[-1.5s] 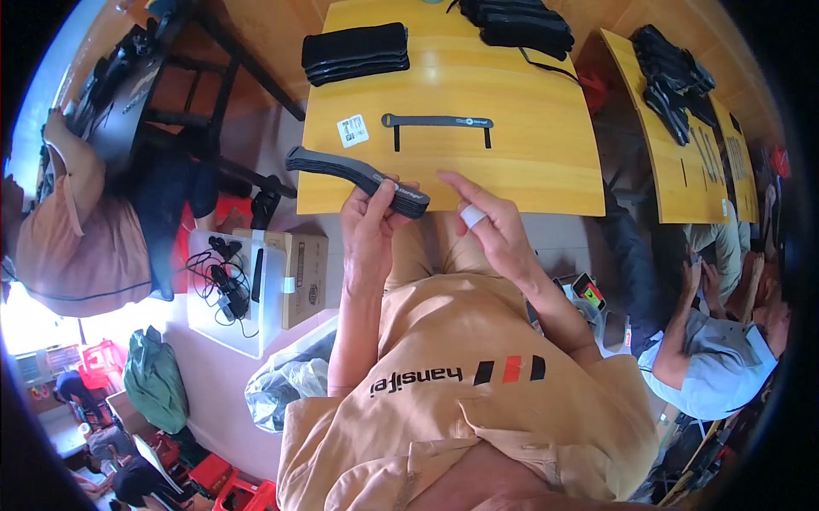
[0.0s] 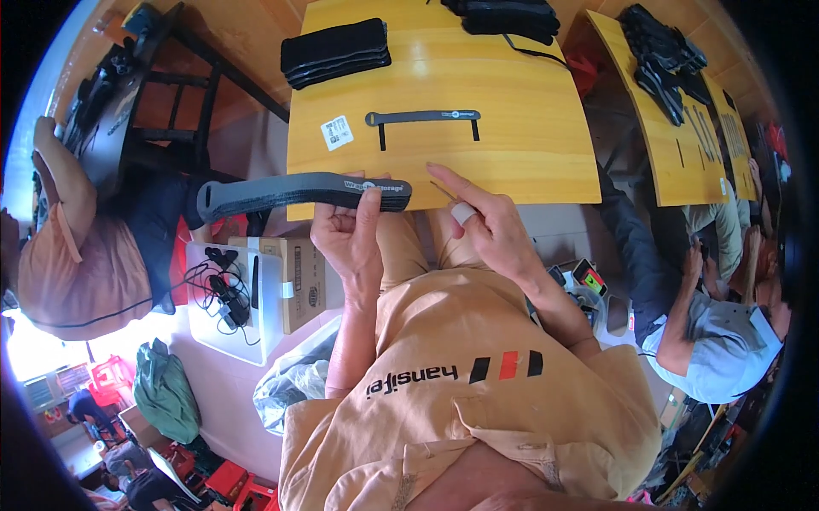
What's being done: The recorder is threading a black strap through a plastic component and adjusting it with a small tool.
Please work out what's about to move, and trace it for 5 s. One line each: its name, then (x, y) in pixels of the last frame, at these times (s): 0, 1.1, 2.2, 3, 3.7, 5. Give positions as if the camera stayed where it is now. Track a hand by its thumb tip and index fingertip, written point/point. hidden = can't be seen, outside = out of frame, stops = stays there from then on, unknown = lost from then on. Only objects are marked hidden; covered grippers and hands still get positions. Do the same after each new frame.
stack of gray-black straps: (307, 188) (322, 240) (305, 197) (322, 168) (302, 176) (340, 159)
small orange-handled screwdriver: (453, 198) hidden (421, 199) (432, 215) (440, 228) (422, 213)
left hand: (370, 189)/(360, 174) (401, 203)/(379, 188) (379, 190)/(365, 175) (394, 194)/(399, 201) (382, 191)/(383, 197) (402, 209)/(400, 215)
right hand: (464, 214)/(436, 168) (442, 223)/(414, 187) (436, 225)/(401, 181) (435, 220)/(407, 193) (422, 212)/(391, 183) (446, 224)/(404, 199)

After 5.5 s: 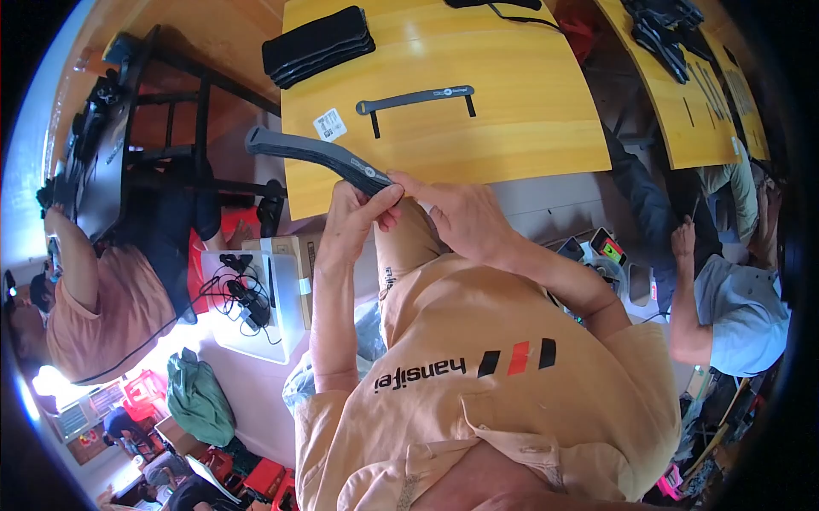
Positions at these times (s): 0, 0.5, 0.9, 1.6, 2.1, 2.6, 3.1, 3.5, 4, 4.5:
stack of gray-black straps: (328, 155) (346, 157) (387, 158) (406, 192) (416, 293) (312, 198) (326, 159) stops
single gray-black strap with logo: hidden hidden hidden hidden (579, 193) (648, 96) (616, 93) (585, 92) (604, 117) (587, 128)
small orange-handled screwdriver: (421, 201) (422, 203) (444, 205) (466, 228) (636, 186) (686, 147) (683, 131) (660, 129) (658, 134) (632, 136)
left hand: (397, 187)/(397, 198) (399, 202)/(402, 206) (407, 206)/(411, 217) (428, 250)/(433, 263) (355, 343)/(349, 350) (318, 241)/(334, 259) (339, 206)/(368, 231) (294, 312)/(295, 295) (404, 322)/(411, 302) (463, 335)/(478, 317)
right hand: (446, 196)/(404, 175) (446, 225)/(402, 198) (430, 224)/(427, 214) (455, 238)/(469, 249) (669, 120)/(663, 140) (718, 110)/(707, 125) (668, 133)/(661, 141) (646, 130)/(646, 146) (644, 137)/(642, 151) (615, 143)/(624, 161)

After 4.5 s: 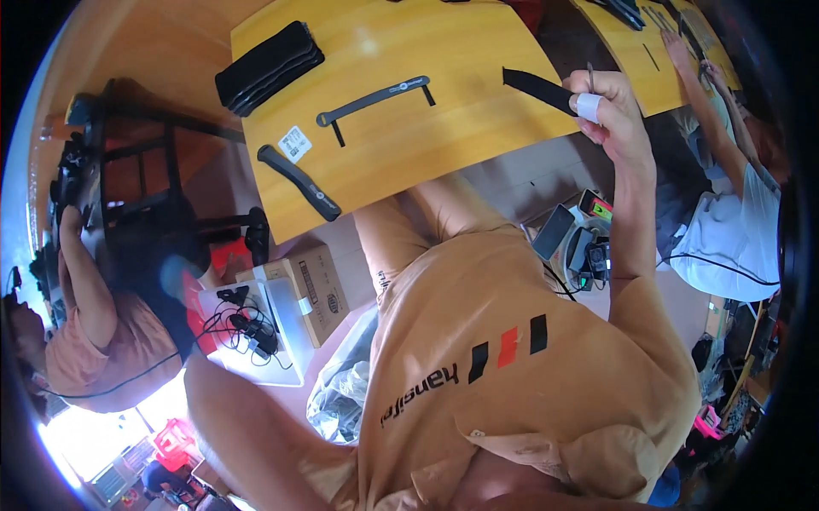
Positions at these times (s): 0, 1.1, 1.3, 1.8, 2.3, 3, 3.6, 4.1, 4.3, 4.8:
single gray-black strap with logo: (543, 89) (487, 92) (487, 88) (454, 122) (362, 176) (387, 155) (372, 114) stops
small orange-handled screwdriver: (591, 87) hidden hidden hidden hidden (485, 121) (461, 84) (453, 78) stops
left hand: (457, 326)/(469, 305) (321, 506)/(484, 473) (291, 481)/(429, 482) (364, 242)/(432, 220) (377, 152)/(404, 163) (329, 163)/(337, 158) (317, 132)/(319, 129) stops
right hand: (575, 98)/(588, 114) (528, 92)/(543, 109) (527, 92)/(543, 110) (504, 138)/(524, 139) (463, 194)/(462, 182) (462, 129)/(462, 131) (435, 92)/(437, 89) (431, 88)/(431, 85) stops

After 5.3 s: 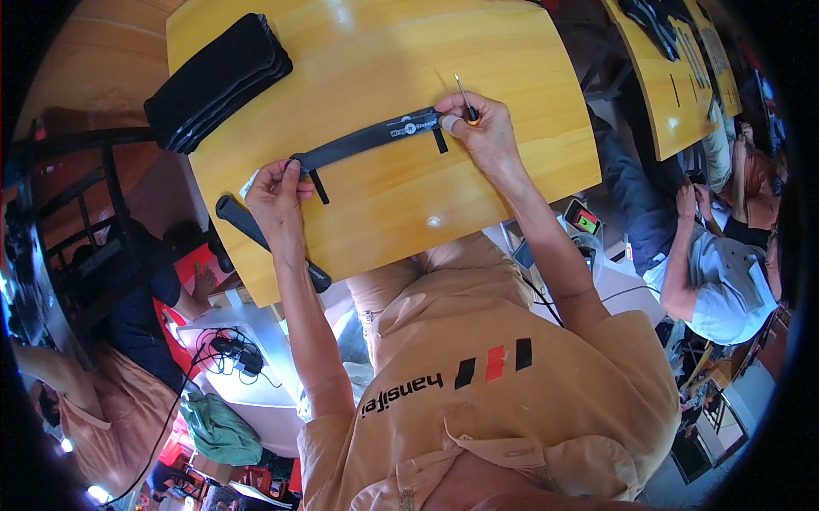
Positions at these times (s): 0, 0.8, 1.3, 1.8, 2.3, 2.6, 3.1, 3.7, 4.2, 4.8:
small orange-handled screwdriver: (471, 112) (469, 111) (468, 110) (466, 111) (462, 111) (457, 114) (453, 114) (447, 108) (461, 97) (421, 144)
left hand: (294, 162)/(295, 163) (292, 161)/(293, 162) (292, 162)/(293, 162) (292, 161)/(293, 162) (293, 160)/(293, 163) (293, 160)/(293, 162) (294, 158)/(293, 162) (295, 156)/(284, 158) (284, 157)/(279, 155) (403, 173)/(379, 129)
right hand: (442, 120)/(439, 109) (444, 117)/(440, 107) (444, 116)/(441, 108) (443, 117)/(442, 107) (443, 116)/(441, 108) (442, 117)/(441, 109) (443, 117)/(441, 107) (441, 111)/(438, 103) (445, 106)/(443, 104) (429, 150)/(415, 119)

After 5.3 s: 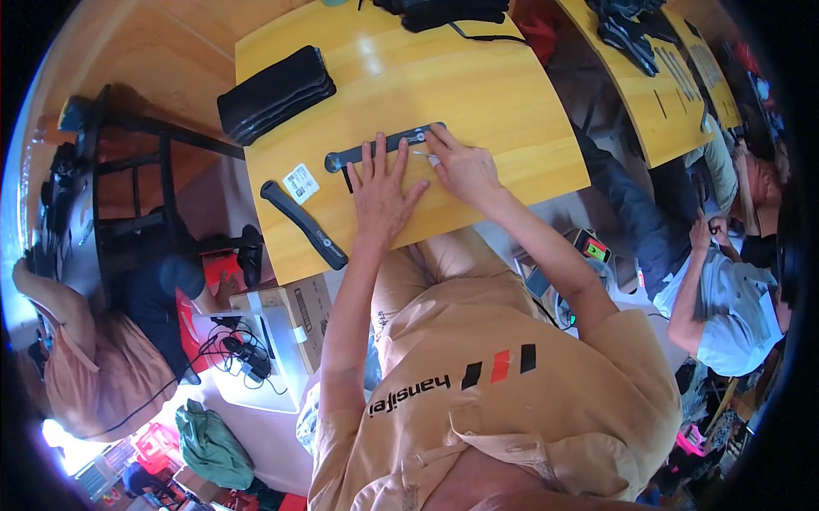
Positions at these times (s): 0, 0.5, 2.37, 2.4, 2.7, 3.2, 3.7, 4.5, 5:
stack of gray-black straps: (305, 221) (305, 221) (291, 269) (292, 268) (287, 269) stops
small orange-handled screwdriver: (430, 156) (472, 147) (402, 275) (403, 274) (404, 269) (408, 267) stops
left hand: (425, 181)/(404, 142) (339, 190)/(320, 174) (322, 265)/(326, 247) (323, 264)/(327, 248) (327, 263)/(325, 246) (332, 265)/(320, 246) (340, 264)/(328, 246) (344, 262)/(329, 244) (348, 262)/(331, 245)
right hand: (440, 163)/(433, 135) (475, 153)/(473, 135) (418, 269)/(375, 257) (418, 268)/(376, 256) (417, 270)/(376, 256) (420, 267)/(382, 254) (427, 268)/(386, 256) stops

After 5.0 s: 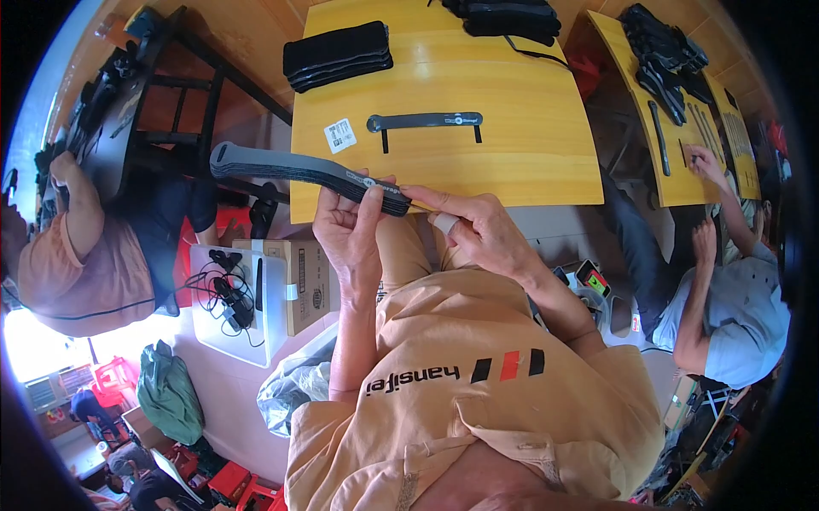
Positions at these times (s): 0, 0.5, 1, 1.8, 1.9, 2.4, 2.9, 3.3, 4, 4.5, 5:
stack of gray-black straps: (316, 170) (308, 193) (308, 208) (306, 205) (306, 193) (307, 189) (317, 185) (313, 176) (333, 171) (328, 181) (343, 174)
small orange-handled screwdriver: (431, 211) (432, 207) hidden hidden hidden hidden (415, 212) (418, 212) (423, 213) (414, 221) hidden
left hand: (375, 187)/(363, 171) (385, 195)/(364, 178) (388, 200)/(366, 183) (382, 194)/(363, 177) (391, 192)/(374, 174) (389, 197)/(394, 195) (393, 202)/(400, 210) (403, 201)/(401, 208) (406, 209)/(405, 220) (399, 224)/(395, 236) (413, 213)/(411, 228)
right hand: (446, 217)/(411, 193) (447, 213)/(414, 180) (445, 208)/(411, 181) (421, 216)/(400, 179) (426, 209)/(405, 174) (443, 212)/(402, 185) (438, 217)/(402, 185) (437, 210)/(401, 183) (436, 224)/(405, 200) (427, 229)/(399, 209) (448, 225)/(413, 199)

